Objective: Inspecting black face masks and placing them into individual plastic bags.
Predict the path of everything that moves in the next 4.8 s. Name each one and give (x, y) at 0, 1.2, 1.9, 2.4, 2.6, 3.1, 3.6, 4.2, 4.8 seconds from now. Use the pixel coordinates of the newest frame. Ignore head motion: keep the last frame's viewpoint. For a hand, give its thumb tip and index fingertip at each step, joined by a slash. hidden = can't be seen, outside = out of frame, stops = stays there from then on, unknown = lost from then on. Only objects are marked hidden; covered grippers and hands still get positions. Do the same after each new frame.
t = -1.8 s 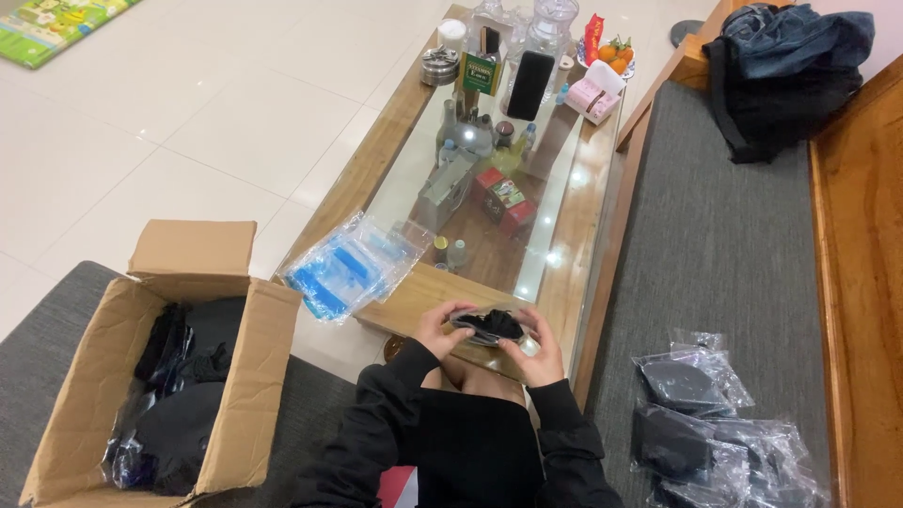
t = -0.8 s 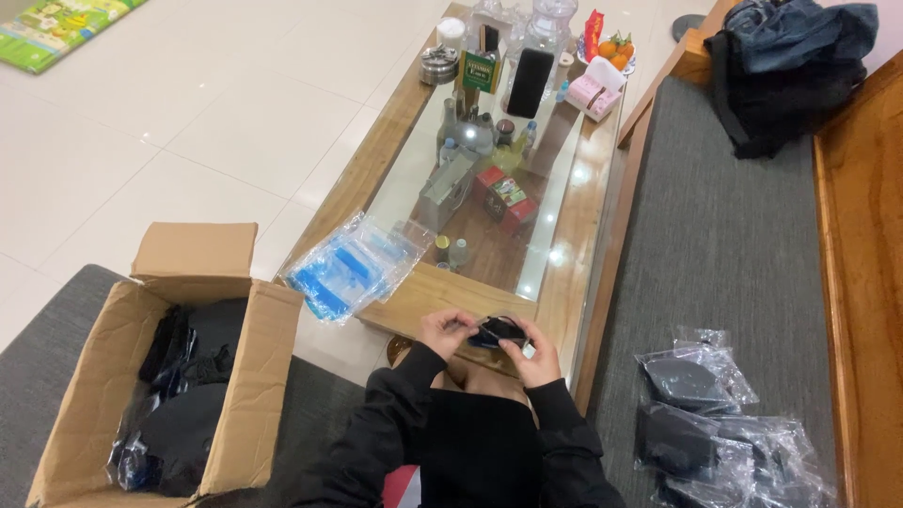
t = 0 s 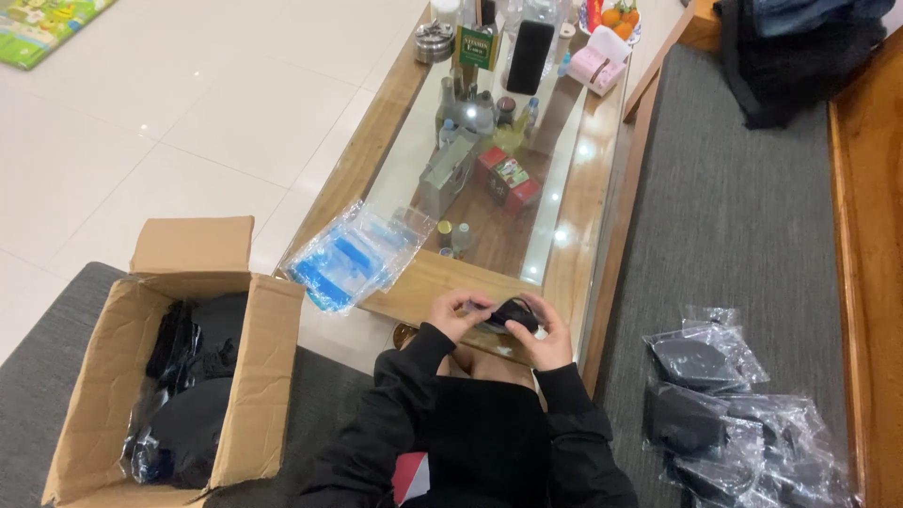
clear plastic bag of black masks: (508, 317) (647, 353) (695, 502) (696, 489) (690, 483) stops
stack of black face masks: (186, 426) (186, 426) (186, 426) (186, 426) (186, 426) (195, 419) (201, 413) (222, 401) (87, 349)
left hand: (495, 313)/(491, 302) (450, 343)/(451, 334) (452, 344)/(455, 340) (446, 344)/(449, 339) (436, 345)/(441, 338) (195, 402)/(195, 391) (189, 412)/(174, 372) (211, 414)/(185, 377) (104, 371)/(61, 363)
right hand: (504, 325)/(525, 292) (641, 364)/(650, 367) outside (737, 487)/(780, 488) (612, 385)/(616, 377) (478, 387)/(473, 380) (474, 392)/(469, 387) (478, 392)/(472, 388) (468, 391)/(462, 385)

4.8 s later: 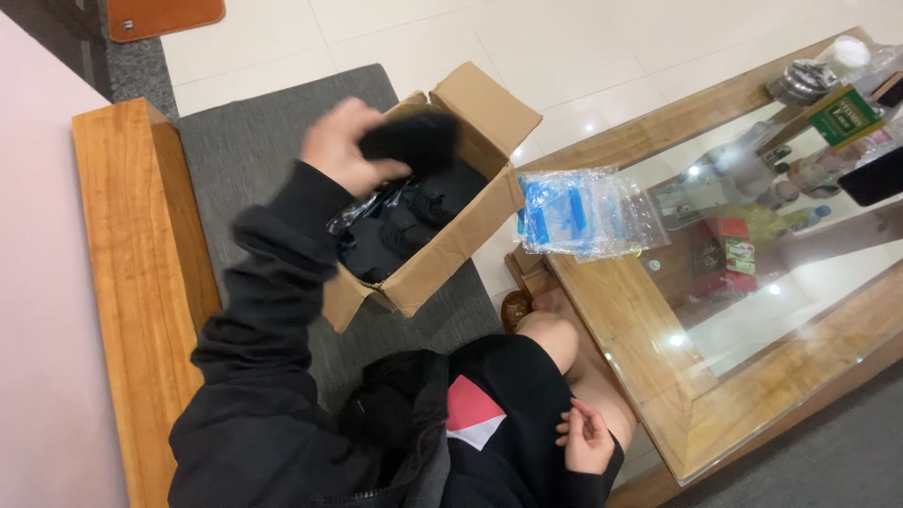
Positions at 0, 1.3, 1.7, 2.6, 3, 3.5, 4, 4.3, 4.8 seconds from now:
stack of black face masks: (411, 143) (666, 357) (632, 335) (598, 324) (596, 325) (606, 328) stops
black face mask: hidden hidden hidden (642, 339) (656, 356) (688, 382) (695, 382) stops
left hand: (406, 167)/(389, 139) (656, 365)/(699, 328) (652, 371)/(637, 335) (620, 358)/(597, 328) (630, 360)/(615, 338) (629, 360)/(615, 346) (618, 354)/(610, 345) (627, 360)/(617, 340) (631, 367)/(619, 342)
right hand: (575, 409)/(572, 399) (663, 365)/(679, 355) (653, 359)/(674, 352) (628, 359)/(642, 353) (661, 367)/(661, 369) (688, 398)/(718, 410) (677, 394)/(695, 390) (685, 394)/(704, 389) (669, 380)/(683, 366)

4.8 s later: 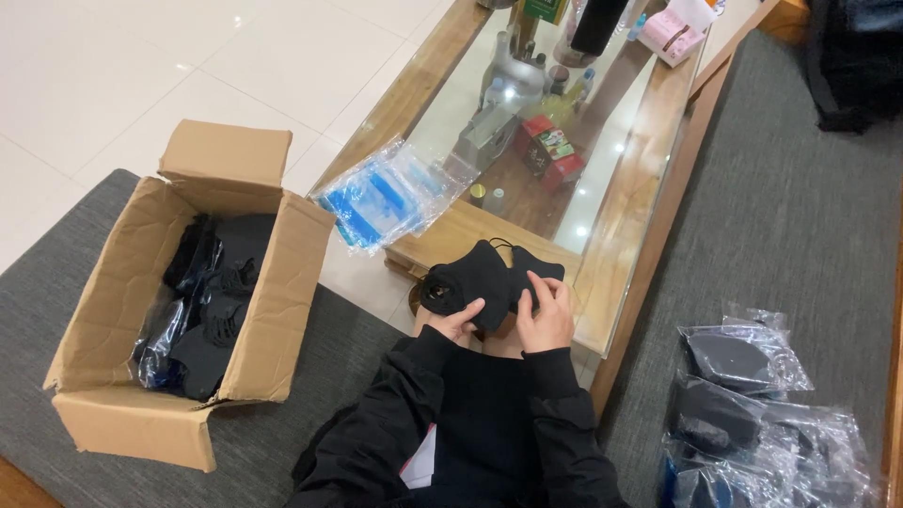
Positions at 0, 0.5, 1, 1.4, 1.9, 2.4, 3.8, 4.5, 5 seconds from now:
black face mask: (538, 275) (551, 282) (551, 282) (559, 284) (559, 284) hidden hidden hidden hidden
black face mask: hidden hidden hidden hidden (498, 282) (546, 272) (557, 280) (566, 283) (566, 283)
right hand: (525, 292)/(528, 273) (564, 310)/(552, 289) (546, 301)/(559, 288) (516, 282)/(519, 265) (495, 294)/(499, 289) (559, 298)/(563, 297) (553, 298)/(555, 285) (502, 300)/(509, 292) (540, 299)/(544, 297)

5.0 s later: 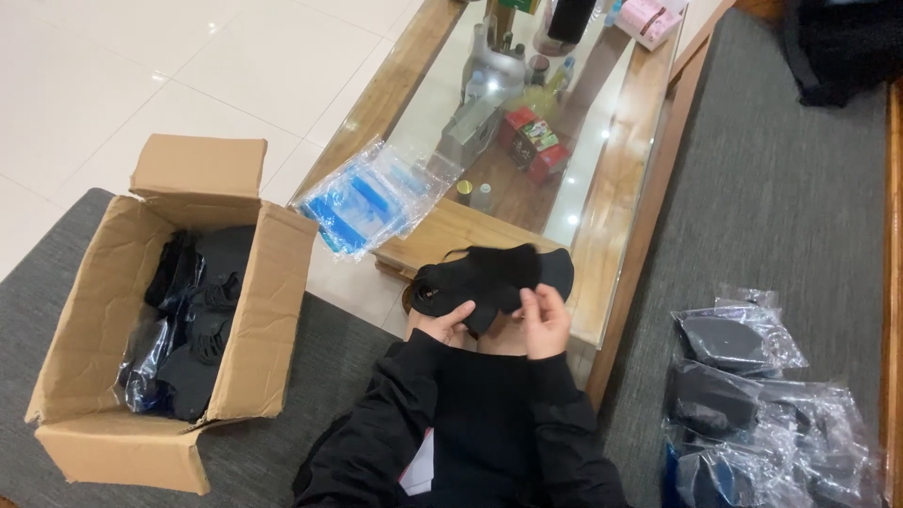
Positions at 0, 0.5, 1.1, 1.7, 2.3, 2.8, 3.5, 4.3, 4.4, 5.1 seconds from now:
stack of black face masks: (447, 291) (452, 288) (455, 287) (464, 302) (452, 294) (449, 286) (454, 290) (466, 295) (469, 299) (451, 292)
black face mask: (504, 274) (544, 276) (541, 275) (548, 277) (548, 277) hidden hidden hidden hidden hidden
black face mask: hidden hidden hidden hidden (482, 284) (541, 269) stops
left hand: (479, 301)/(460, 284) (471, 303)/(456, 288) (477, 297)/(457, 283) (498, 305)/(473, 282) (485, 306)/(464, 294) (470, 300)/(453, 284) (479, 303)/(461, 287) (494, 307)/(466, 283) (485, 305)/(457, 276) (486, 304)/(462, 286)
right hand: (527, 291)/(531, 289) (560, 291)/(565, 290) (557, 293)/(570, 279) (498, 285)/(505, 263) (488, 306)/(496, 298) (553, 291)/(560, 292) (543, 295)/(562, 281) (529, 289)/(538, 270) (514, 287)/(524, 262) (488, 304)/(495, 295)

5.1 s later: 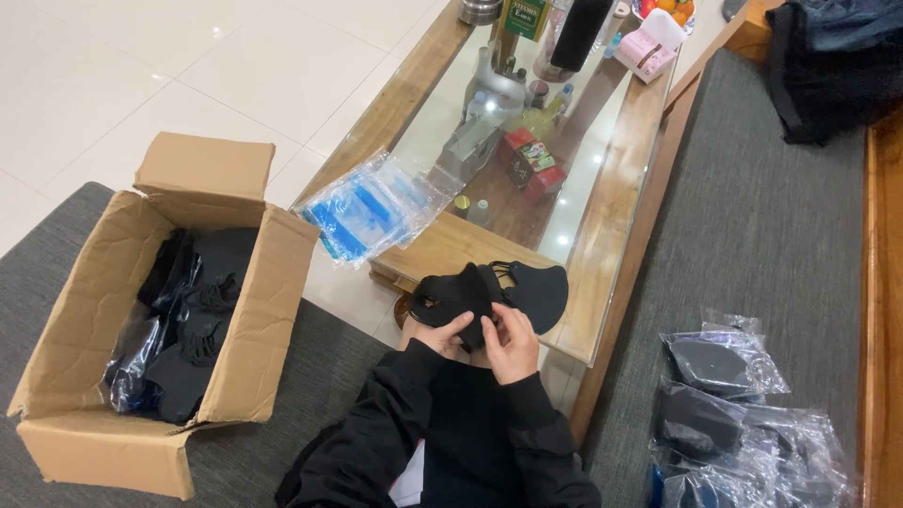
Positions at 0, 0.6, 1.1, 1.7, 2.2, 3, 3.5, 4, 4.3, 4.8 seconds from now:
black face mask: (478, 292) (536, 280) (539, 289) (534, 284) (535, 287) (542, 286) (542, 286) hidden hidden hidden
black face mask: hidden hidden hidden hidden hidden hidden (485, 290) (536, 276) (540, 285) (541, 282)
left hand: (482, 314)/(458, 296) (462, 308)/(447, 295) (469, 315)/(448, 298) (482, 308)/(451, 288) (479, 310)/(454, 289) (488, 318)/(458, 295) (484, 310)/(458, 297) (472, 303)/(453, 291) stops
right hand: (484, 315)/(491, 306) (550, 305)/(554, 304) (553, 308)/(572, 302) (530, 306)/(546, 292) (530, 306)/(546, 293) (497, 294)/(498, 279) (487, 315)/(488, 308) (545, 297)/(549, 293) (553, 302)/(566, 293) (544, 301)/(558, 288)

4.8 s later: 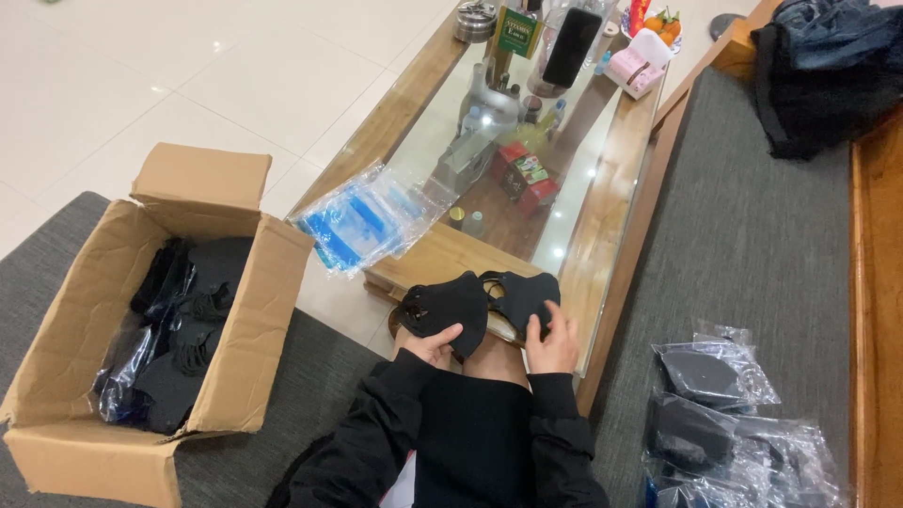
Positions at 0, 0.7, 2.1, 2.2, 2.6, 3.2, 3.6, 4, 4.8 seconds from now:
stack of black face masks: (444, 310) (446, 310) (457, 322) (456, 324) (443, 314) (438, 308) (441, 308) (450, 304) (463, 309)
black face mask: hidden hidden hidden hidden (477, 305) (526, 297) stops
left hand: (465, 319)/(450, 304) (471, 320)/(452, 301) (480, 338)/(456, 314) (487, 331)/(461, 311) (476, 324)/(453, 302) (464, 323)/(447, 310) (463, 324)/(446, 310) (471, 314)/(450, 298) (474, 318)/(466, 318)
right hand: (533, 318)/(547, 305) (526, 317)/(538, 306) (493, 306)/(493, 299) (487, 310)/(491, 306) (477, 331)/(480, 324) (536, 317)/(537, 319) (538, 317)/(550, 315) (534, 314)/(555, 302) (541, 311)/(547, 301)

